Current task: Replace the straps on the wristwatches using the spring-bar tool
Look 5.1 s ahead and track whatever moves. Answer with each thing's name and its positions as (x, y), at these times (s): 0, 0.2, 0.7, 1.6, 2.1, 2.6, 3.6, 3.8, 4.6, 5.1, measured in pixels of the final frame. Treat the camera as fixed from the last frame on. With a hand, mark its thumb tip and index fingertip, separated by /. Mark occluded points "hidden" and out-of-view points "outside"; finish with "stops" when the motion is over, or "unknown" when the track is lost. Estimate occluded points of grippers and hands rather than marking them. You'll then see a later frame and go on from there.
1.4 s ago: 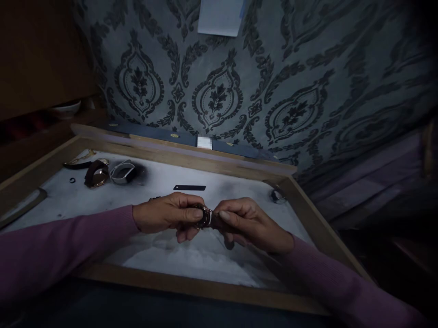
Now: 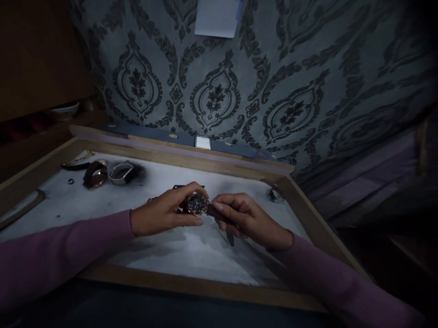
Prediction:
left hand: (206, 223)/(207, 203) (208, 226)/(204, 210) (204, 221)/(198, 214) (202, 206)/(189, 221) (203, 201)/(190, 218) (205, 210)/(194, 219) (202, 201)/(194, 212) (202, 202)/(194, 213) (201, 202)/(192, 213) (201, 206)/(195, 215)
right hand: (213, 204)/(218, 221) (212, 203)/(216, 219) (211, 202)/(212, 216) (215, 210)/(200, 207) (216, 214)/(200, 210) (212, 213)/(200, 216) (207, 209)/(195, 212) (208, 209)/(195, 211) (207, 207)/(200, 219) (209, 211)/(205, 222)

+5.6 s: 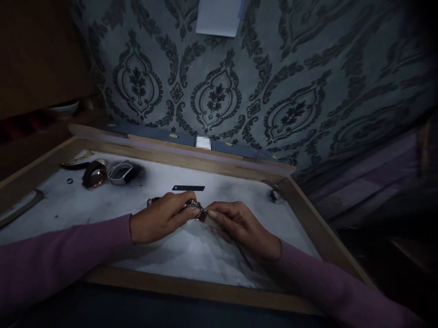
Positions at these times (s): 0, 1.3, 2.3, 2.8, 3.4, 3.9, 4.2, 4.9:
right hand: (207, 211)/(203, 225) (208, 215)/(203, 226) (210, 215)/(202, 225) (208, 211)/(209, 223) (205, 209)/(202, 216) (207, 208)/(212, 225) (208, 210)/(212, 226) (206, 212)/(212, 229)

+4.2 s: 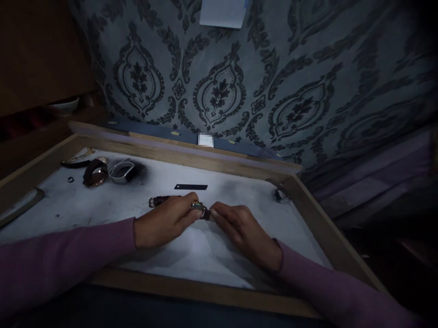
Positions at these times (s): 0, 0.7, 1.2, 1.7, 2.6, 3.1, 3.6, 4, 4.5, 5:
left hand: (202, 211)/(195, 218) (206, 212)/(196, 220) (213, 214)/(198, 220) (206, 211)/(199, 220) (210, 208)/(200, 216) (209, 209)/(199, 216) (207, 208)/(199, 216) stops

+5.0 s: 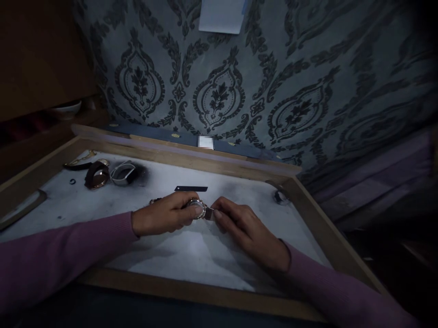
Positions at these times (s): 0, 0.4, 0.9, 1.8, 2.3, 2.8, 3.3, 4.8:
right hand: (213, 211)/(214, 223) (213, 209)/(214, 223) (213, 209)/(215, 225) (212, 209)/(216, 228) (211, 211)/(218, 232) (210, 214)/(219, 233) (211, 216)/(216, 232) (209, 213)/(215, 229)

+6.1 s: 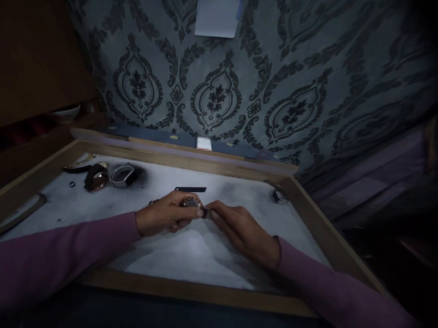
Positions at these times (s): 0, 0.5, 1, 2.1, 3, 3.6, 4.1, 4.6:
thin metal spring-bar tool: (209, 210) (210, 206) (216, 202) (215, 206) (210, 208) stops
right hand: (212, 214)/(205, 218) (214, 206)/(213, 214) (218, 202)/(219, 211) (215, 205)/(218, 216) (213, 208)/(203, 213) stops

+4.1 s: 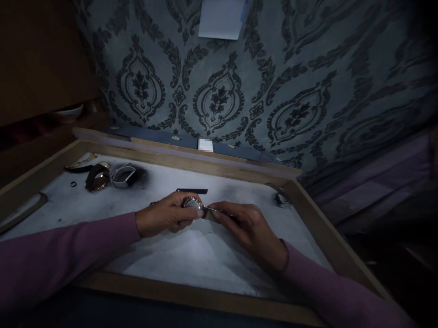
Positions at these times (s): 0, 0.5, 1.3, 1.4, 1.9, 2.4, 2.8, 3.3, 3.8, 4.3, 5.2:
rose-gold wristwatch with brown strap: (194, 206) (193, 206) (190, 208) (189, 208) (190, 208) (191, 211) (191, 211) (192, 215) (193, 213) (193, 212) (194, 208)
thin metal spring-bar tool: (212, 210) (211, 211) (206, 217) (206, 217) (205, 216) (205, 217) (204, 216) (204, 223) (206, 222) (207, 221) (208, 214)
left hand: (207, 213)/(199, 214) (208, 214)/(198, 214) (205, 216)/(200, 219) (205, 216)/(200, 220) (205, 216)/(199, 219) (212, 226)/(197, 221) (209, 222)/(191, 223) (211, 229)/(191, 228) (210, 228)/(195, 227) (210, 226)/(198, 226) (210, 220)/(198, 221)
right hand: (215, 211)/(204, 213) (213, 211)/(204, 216) (209, 217)/(205, 225) (209, 217)/(205, 225) (205, 217)/(212, 234) (206, 219)/(221, 236) (205, 216)/(220, 236) (207, 225)/(219, 241) (211, 225)/(213, 238) (214, 225)/(213, 236) (213, 216)/(219, 235)

